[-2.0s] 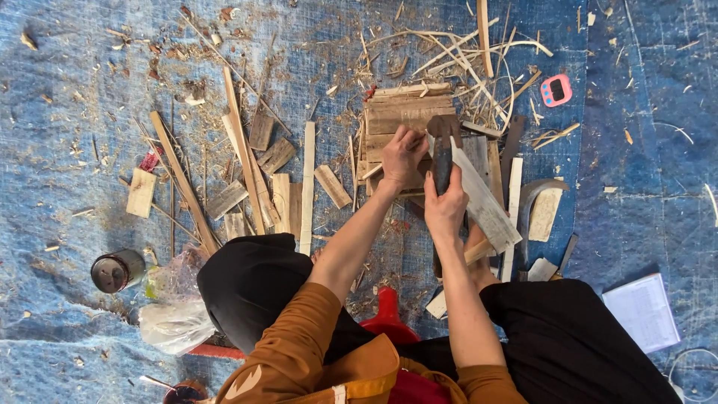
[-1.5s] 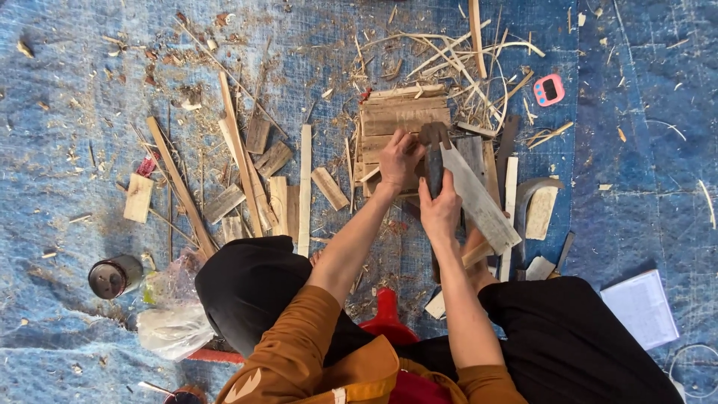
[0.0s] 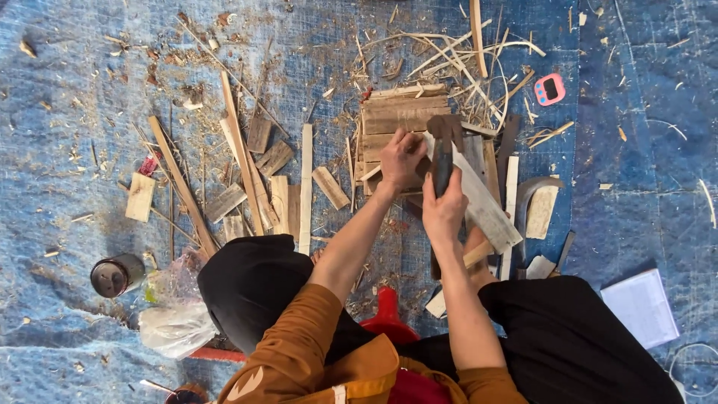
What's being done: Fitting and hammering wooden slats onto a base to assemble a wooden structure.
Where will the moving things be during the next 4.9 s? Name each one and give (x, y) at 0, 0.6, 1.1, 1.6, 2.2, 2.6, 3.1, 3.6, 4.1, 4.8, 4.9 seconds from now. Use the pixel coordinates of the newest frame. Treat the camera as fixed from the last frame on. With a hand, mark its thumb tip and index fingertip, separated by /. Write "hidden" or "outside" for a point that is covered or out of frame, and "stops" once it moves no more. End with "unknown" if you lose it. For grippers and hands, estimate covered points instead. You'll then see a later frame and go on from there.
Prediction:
left hand: (426, 141)/(420, 140) (424, 141)/(420, 138) (424, 142)/(423, 138) (427, 142)/(422, 142) (425, 144)/(422, 142) (425, 144)/(421, 142) (423, 148)/(420, 145) (423, 148)/(421, 146) (421, 150)/(421, 140) stops

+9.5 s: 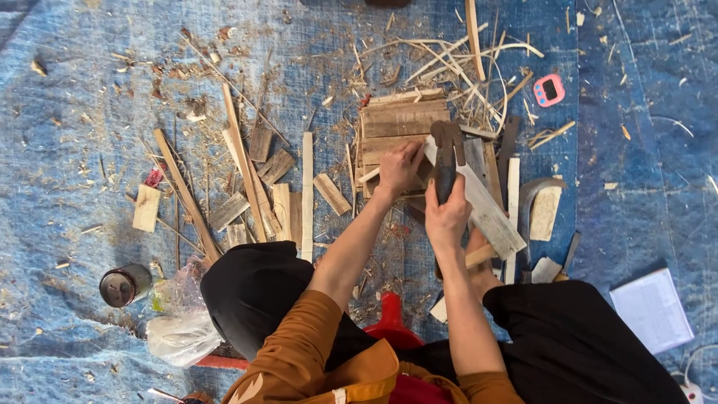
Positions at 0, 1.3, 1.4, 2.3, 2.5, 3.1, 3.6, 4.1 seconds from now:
claw hammer with dark handle: (445, 168) (476, 178) (475, 176) (475, 176) (475, 177) (474, 175) stops
grey wooden slat with end pieces: (479, 199) (466, 186) (466, 185) (465, 185) (464, 184) (466, 183) (464, 182) (460, 185)
left hand: (423, 147)/(423, 145) (412, 154)/(419, 137) (411, 153)/(420, 138) (413, 149)/(417, 140) (414, 148)/(416, 142) (427, 143)/(425, 131) stops
right hand: (438, 178)/(439, 181) (459, 198)/(479, 191) (457, 199)/(478, 191) (457, 200)/(477, 192) (458, 200)/(477, 192) (458, 198)/(477, 190) (455, 193)/(480, 183) (458, 185)/(474, 182)

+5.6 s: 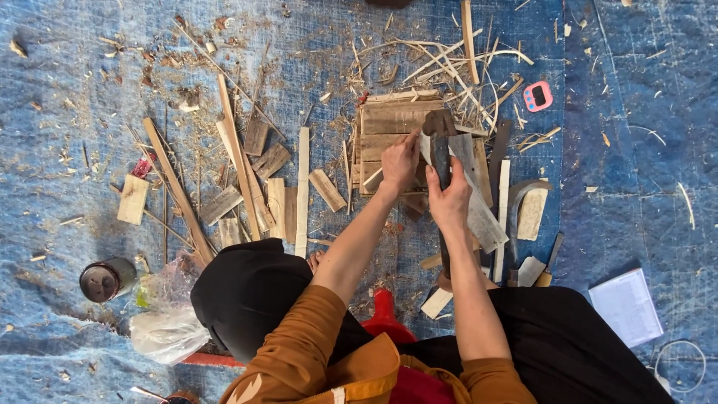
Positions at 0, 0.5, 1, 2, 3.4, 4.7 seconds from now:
claw hammer with dark handle: (440, 155) (469, 165) (537, 193) (520, 215) stops
grey wooden slat with end pieces: (469, 195) (457, 183) (460, 182) (461, 176) (461, 176) (451, 181)
left hand: (417, 143)/(420, 131) (416, 142)/(420, 131) (411, 142)/(413, 134) (421, 134)/(425, 122) (400, 158)/(406, 146) (404, 147)/(410, 128)
right hand: (435, 165)/(443, 159) (462, 171)/(467, 171) (526, 200)/(544, 195) (439, 181)/(462, 138) (446, 176)/(463, 144) (434, 182)/(450, 148)

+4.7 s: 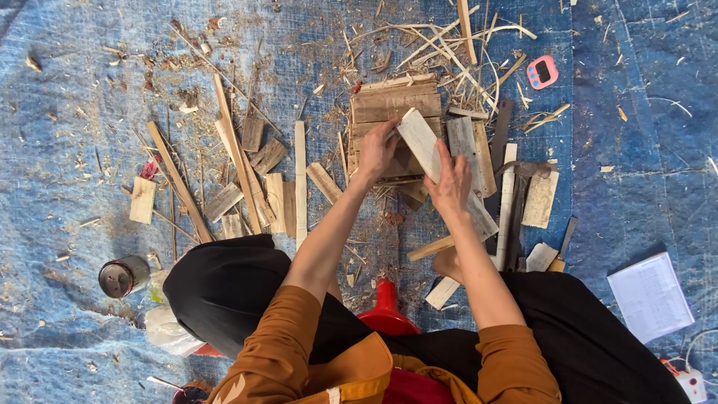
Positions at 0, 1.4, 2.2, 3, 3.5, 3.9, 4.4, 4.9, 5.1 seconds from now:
grey wooden slat with end pieces: (444, 172) (442, 178) (450, 181) stops
right hand: (427, 174)/(440, 138) (403, 149)/(427, 110) (404, 147)/(420, 114) (403, 146)/(422, 117) (405, 146)/(426, 118) (404, 146)/(427, 117) (408, 147)/(428, 119) stops

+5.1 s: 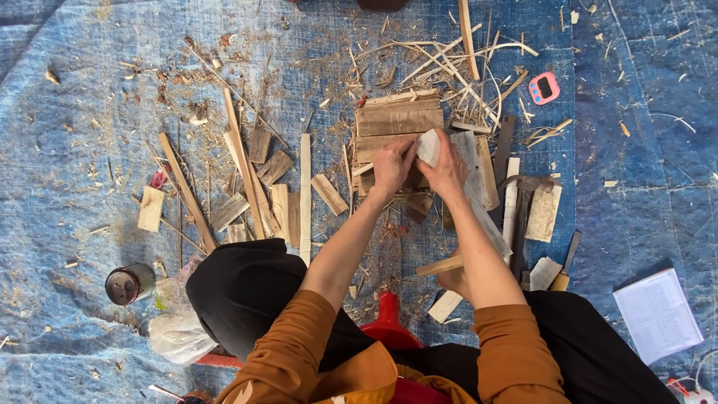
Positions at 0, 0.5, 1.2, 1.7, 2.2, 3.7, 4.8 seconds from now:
right hand: (418, 160)/(437, 130) (417, 159)/(436, 129) (421, 156)/(437, 127) (431, 150)/(449, 130) (423, 163)/(434, 124) (423, 162)/(442, 123) (436, 156)/(443, 120)

